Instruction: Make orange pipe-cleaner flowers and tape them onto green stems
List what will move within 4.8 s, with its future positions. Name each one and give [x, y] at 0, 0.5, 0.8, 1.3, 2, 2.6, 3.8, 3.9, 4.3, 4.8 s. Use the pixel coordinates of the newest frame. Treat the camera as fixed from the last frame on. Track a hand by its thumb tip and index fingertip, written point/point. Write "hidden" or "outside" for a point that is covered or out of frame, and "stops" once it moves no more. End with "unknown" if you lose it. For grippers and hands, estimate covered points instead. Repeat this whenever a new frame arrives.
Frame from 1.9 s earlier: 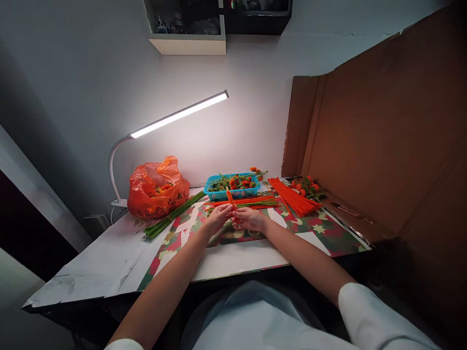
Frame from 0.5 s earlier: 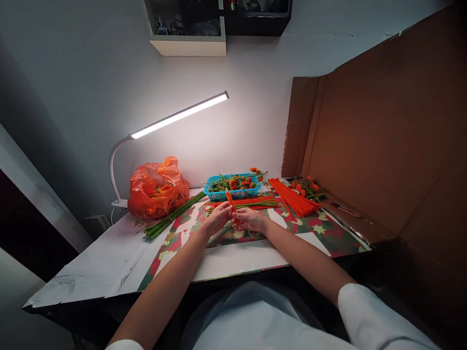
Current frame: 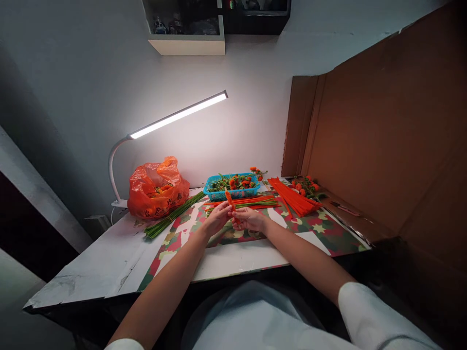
coiled orange pipe cleaner: [229, 199] [227, 206] [228, 210] [225, 211] [220, 202] [213, 198] [200, 199] [199, 199] [194, 199] [196, 204]
left hand: [234, 207]/[235, 207] [224, 197]/[227, 196] [225, 199]/[225, 200] [220, 196]/[219, 199] [235, 211]/[235, 210] [225, 201]/[222, 198] [212, 199]/[213, 201] unknown
right hand: [231, 213]/[230, 216] [231, 219]/[228, 221] [228, 222]/[230, 226] [226, 213]/[227, 220] [234, 209]/[234, 218] [236, 206]/[239, 212] [247, 209]/[243, 208] [247, 209]/[244, 208] [250, 201]/[245, 202] [251, 206]/[247, 206]

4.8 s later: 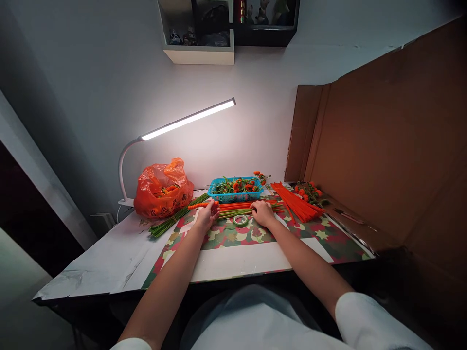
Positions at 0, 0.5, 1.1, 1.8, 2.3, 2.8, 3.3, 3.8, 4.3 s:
coiled orange pipe cleaner: [200, 205] [203, 206] [203, 206] [200, 205] [205, 203] [212, 202] [216, 202] [215, 204] [204, 202]
green pipe-cleaner stem: hidden hidden hidden [241, 211] [241, 212] [250, 216] [250, 217] [247, 221] [233, 227]
left hand: [215, 199]/[216, 203] [214, 200]/[217, 204] [211, 200]/[214, 206] [212, 199]/[213, 205] [218, 199]/[217, 205] [229, 202]/[226, 207] [233, 203]/[231, 210] [209, 196]/[214, 199] [197, 196]/[204, 202]
right hand: [254, 209]/[250, 209] [249, 209]/[246, 209] [251, 204]/[245, 203] [244, 211]/[243, 215] [243, 212]/[243, 217] [239, 214]/[239, 219] [237, 214]/[237, 218] [234, 216]/[236, 221] [229, 225]/[233, 233]

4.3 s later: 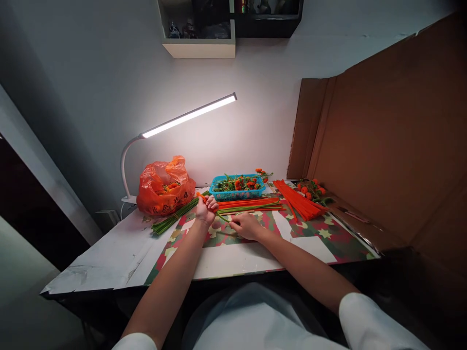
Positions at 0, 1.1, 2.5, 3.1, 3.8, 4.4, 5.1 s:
coiled orange pipe cleaner: [205, 199] [204, 200] [218, 199] [211, 200] [218, 198] [216, 204] [235, 214]
green pipe-cleaner stem: [234, 225] [235, 239] [239, 237] [229, 226] [230, 217] [230, 210] [241, 213]
left hand: [199, 193]/[205, 199] [200, 193]/[206, 200] [217, 197]/[220, 204] [207, 195]/[212, 202] [216, 195]/[220, 201] [224, 203]/[218, 199] [235, 205]/[237, 200]
right hand: [231, 223]/[234, 231] [224, 230]/[229, 238] [228, 219]/[231, 229] [227, 226]/[234, 234] [229, 215]/[230, 224] [245, 196]/[244, 197] [249, 201]/[243, 191]

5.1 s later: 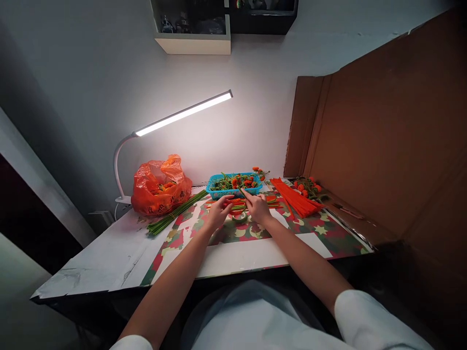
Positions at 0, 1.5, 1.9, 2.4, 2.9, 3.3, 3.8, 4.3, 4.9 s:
coiled orange pipe cleaner: [232, 213] [236, 218] [236, 217] [236, 217] [235, 218] [235, 216] [234, 215] [233, 212] [236, 202]
left hand: [232, 204]/[234, 199] [233, 207]/[233, 207] [233, 208]/[233, 209] [235, 208]/[234, 209] [236, 206]/[233, 204] [232, 205]/[234, 204] [231, 205]/[235, 204] [233, 206]/[235, 202] [229, 202]/[231, 200]
right hand: [246, 199]/[240, 190] [250, 204]/[240, 201] [251, 205]/[240, 202] [252, 205]/[241, 203] [248, 202]/[241, 197] [250, 200]/[244, 202] [251, 206]/[245, 206] stops

